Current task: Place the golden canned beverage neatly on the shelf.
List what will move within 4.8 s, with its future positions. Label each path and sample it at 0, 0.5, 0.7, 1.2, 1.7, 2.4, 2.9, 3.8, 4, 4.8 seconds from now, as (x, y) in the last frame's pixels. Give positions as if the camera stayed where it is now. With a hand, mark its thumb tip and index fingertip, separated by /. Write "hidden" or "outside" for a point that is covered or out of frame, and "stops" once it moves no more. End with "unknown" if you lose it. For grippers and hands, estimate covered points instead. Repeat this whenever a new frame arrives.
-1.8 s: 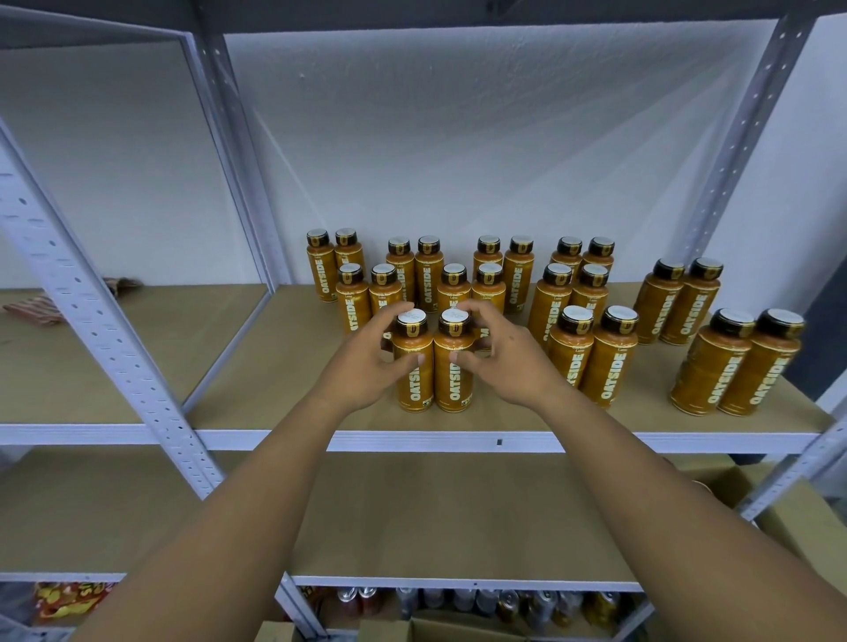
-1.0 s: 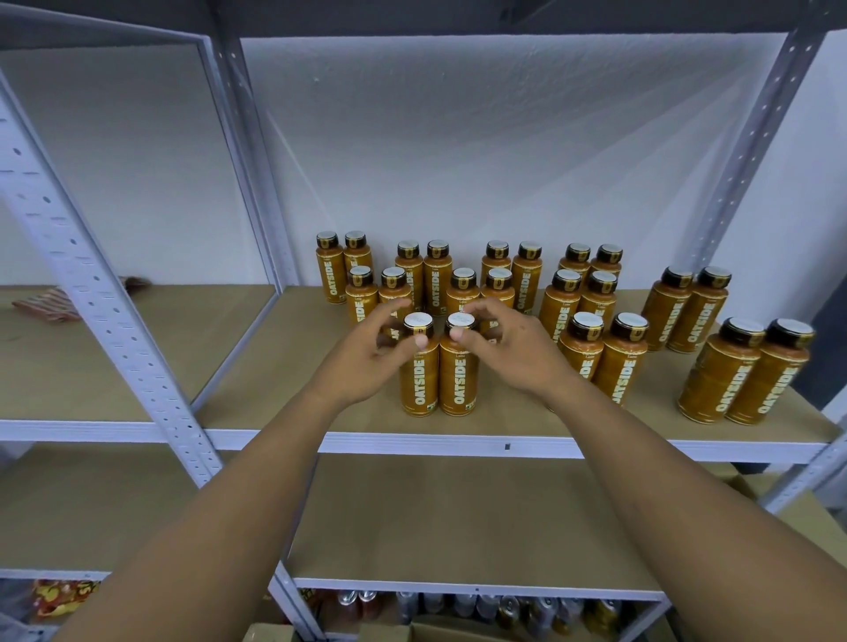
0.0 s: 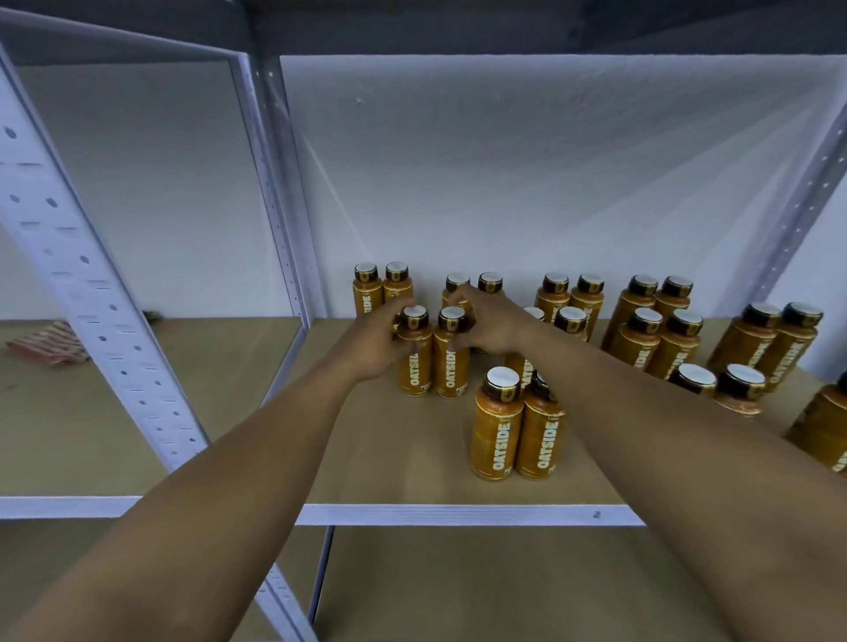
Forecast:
golden Oatside bottle: (414, 353) (411, 357) (399, 365) (362, 390) (345, 409) (337, 421) (337, 421) (336, 428) stops
golden Oatside bottle: (451, 355) (447, 358) (437, 367) (401, 390) (386, 412) (379, 424) stops
golden Oatside bottle: (569, 326) (569, 326) (569, 326) (569, 326) (569, 326) (569, 326) (569, 326) (569, 326) (569, 326) (565, 351)
left hand: (420, 346)/(417, 306) (414, 350)/(414, 307) (404, 359)/(405, 314) (363, 381)/(364, 332) (344, 401)/(341, 347) (333, 412)/(328, 355) (334, 415)/(327, 356) (421, 303)/(419, 280) (485, 297)/(482, 276) (534, 346)/(535, 306)
right hand: (447, 347)/(449, 303) (442, 350)/(442, 309) (433, 358)/(432, 319) (395, 381)/(393, 336) (378, 402)/(378, 354) (371, 413)/(371, 362) (371, 415)/(370, 359) (480, 289)/(481, 266) (534, 285)/(536, 265) (563, 346)/(553, 303)

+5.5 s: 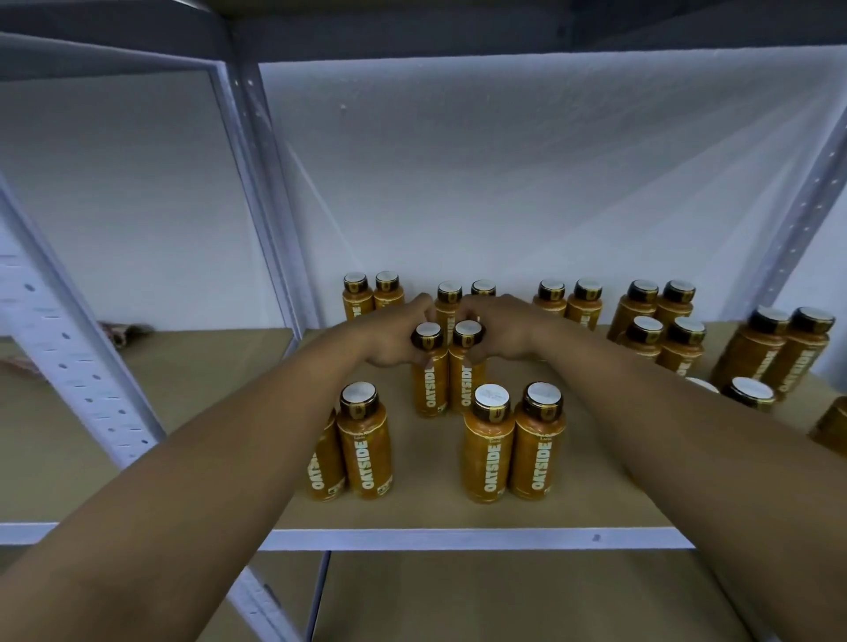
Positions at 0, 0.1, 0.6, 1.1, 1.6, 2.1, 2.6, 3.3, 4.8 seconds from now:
golden Oatside bottle: (429, 372) (414, 372) (366, 357) (352, 360) (347, 359) (349, 359) (349, 358) (350, 358) (335, 345)
golden Oatside bottle: (467, 367) (451, 370) (396, 369) (377, 360) (370, 357) (369, 357) (367, 356) (366, 356) (437, 338)
left hand: (433, 363)/(434, 324) (417, 364)/(417, 326) (365, 367)/(373, 312) (347, 359)/(355, 309) (343, 358)/(348, 313) (344, 358)/(348, 315) (344, 358)/(347, 315) (345, 357)/(347, 316) (440, 295)/(437, 276)
right hand: (462, 362)/(457, 322) (445, 365)/(441, 325) (395, 363)/(391, 323) (377, 360)/(376, 320) (372, 357)/(370, 319) (375, 357)/(371, 318) (374, 356)/(373, 316) (375, 357)/(373, 316) (497, 292)/(502, 276)

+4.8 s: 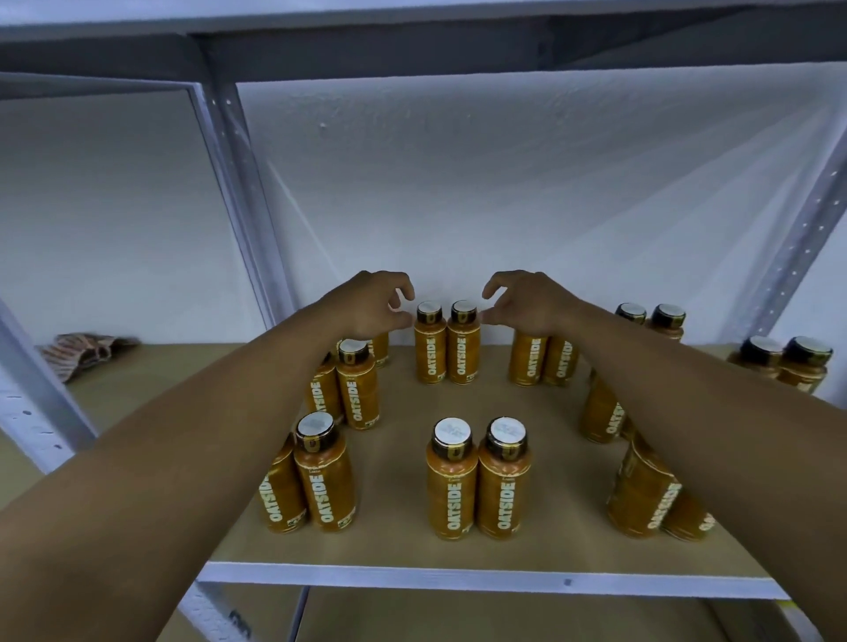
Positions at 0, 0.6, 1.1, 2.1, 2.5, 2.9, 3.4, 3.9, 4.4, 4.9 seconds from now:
golden Oatside bottle: (430, 347) (434, 344) (435, 345) (456, 375) stops
golden Oatside bottle: (463, 345) (466, 344) (466, 345) (492, 374) stops
left hand: (415, 318)/(413, 298) (435, 339)/(435, 299) (435, 335)/(435, 301) (456, 367)/(456, 326) (456, 372)/(457, 329) stops
right hand: (474, 316)/(482, 298) (461, 334)/(463, 299) (463, 335)/(465, 301) (488, 368)/(487, 326) (487, 375)/(488, 327) stops

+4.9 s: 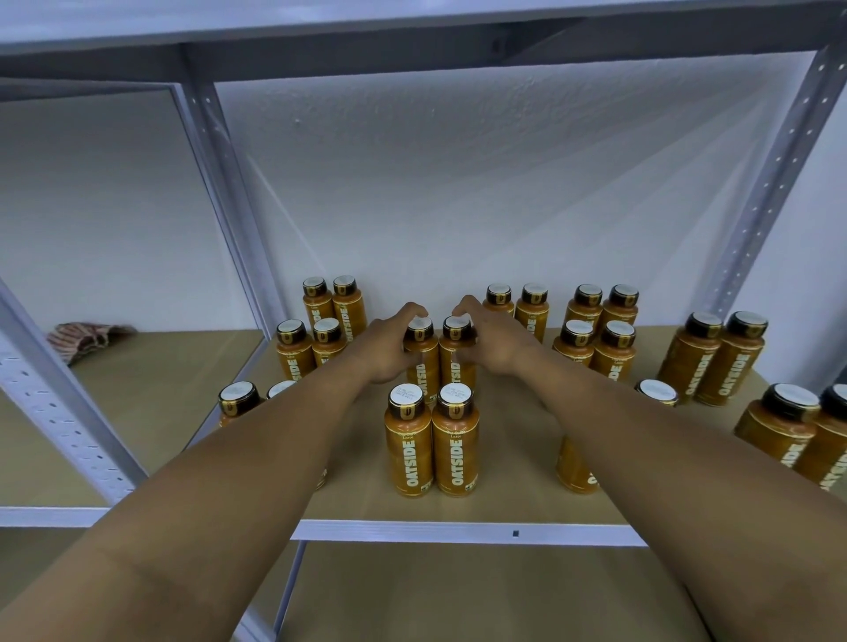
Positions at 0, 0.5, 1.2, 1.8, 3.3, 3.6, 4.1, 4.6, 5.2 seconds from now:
golden Oatside bottle: (498, 299) (498, 299) (498, 299) (498, 299) (434, 296) (429, 296) stops
golden Oatside bottle: (531, 314) (531, 314) (531, 314) (531, 314) (463, 308) stops
left hand: (422, 354)/(425, 312) (421, 357)/(424, 313) (436, 321)/(432, 303) (497, 287)/(492, 274) (434, 308)/(435, 281) stops
right hand: (454, 354)/(454, 312) (453, 356)/(454, 313) (459, 328)/(467, 309) (532, 281)/(538, 273) (460, 310)/(458, 281) (455, 306)/(454, 278) stops

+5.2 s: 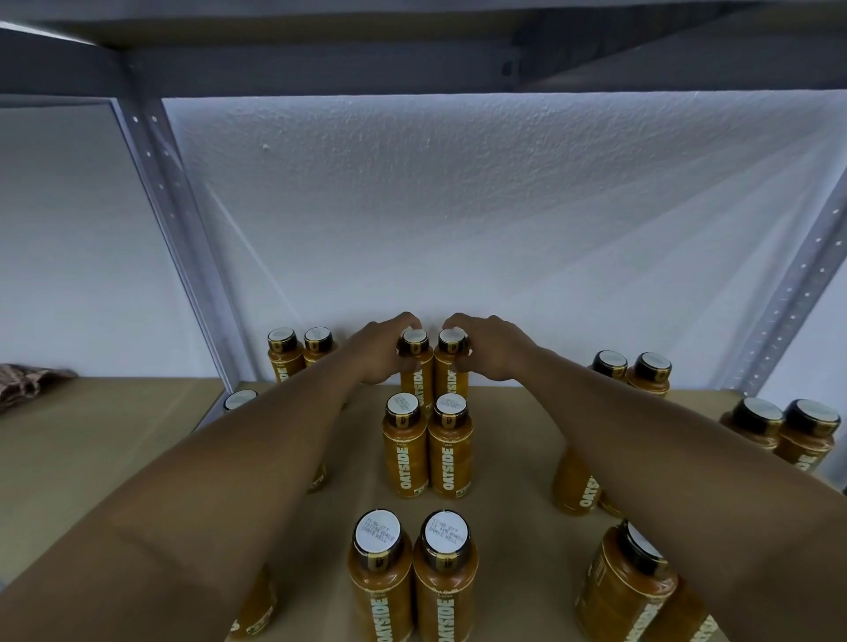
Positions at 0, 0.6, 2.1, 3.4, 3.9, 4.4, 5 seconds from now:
golden Oatside bottle: (576, 481) (576, 481) (599, 450) (584, 447) (586, 449) (591, 453) (595, 459)
golden Oatside bottle: hidden hidden (668, 462) (651, 457) (647, 456) stops
left hand: (419, 366)/(420, 331) (421, 360)/(417, 320) (616, 458)/(611, 406) (594, 454)/(590, 403) (593, 456)/(592, 401) (607, 434)/(594, 401) (620, 373)/(606, 340)
right hand: (451, 363)/(447, 329) (454, 364)/(457, 323) (657, 465)/(642, 410) (646, 462)/(629, 408) (646, 462)/(631, 410) (645, 459)/(627, 406) (666, 365)/(656, 340)

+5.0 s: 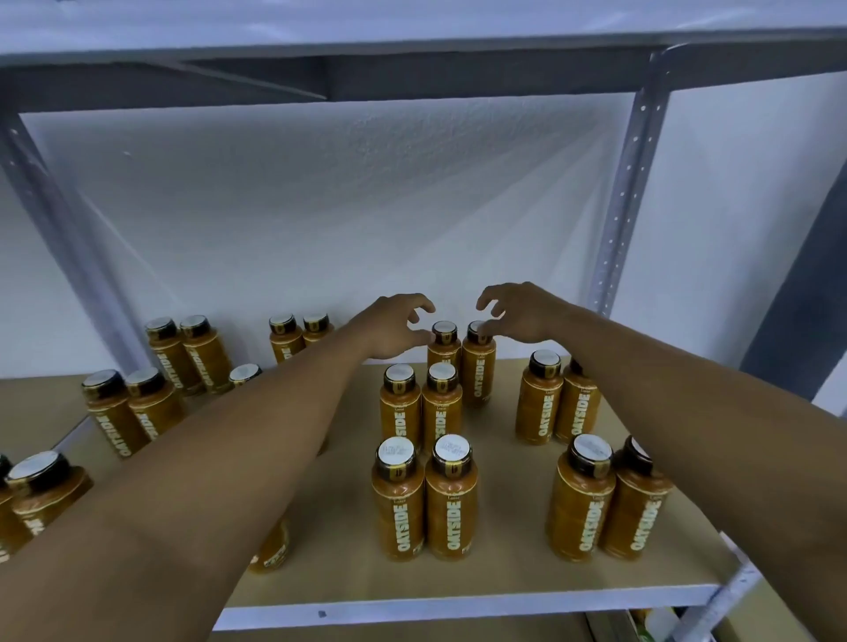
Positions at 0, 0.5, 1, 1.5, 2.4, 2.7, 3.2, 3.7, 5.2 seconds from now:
golden Oatside bottle: (443, 344) (444, 347) (416, 345) (409, 342) stops
golden Oatside bottle: (478, 364) (476, 353) (447, 337) (438, 335) stops
left hand: (437, 335)/(434, 310) (445, 355)/(450, 322) (419, 346)/(423, 313) (406, 340)/(413, 306) (405, 339)/(412, 303) (405, 339)/(412, 303) (405, 339)/(410, 301) (401, 332)/(401, 306) outside
right hand: (476, 326)/(477, 308) (478, 356)/(472, 322) (449, 345)/(446, 314) (437, 341)/(437, 309) (437, 336)/(437, 305) (437, 338)/(437, 305) (436, 337)/(437, 304) (441, 330)/(447, 303) outside

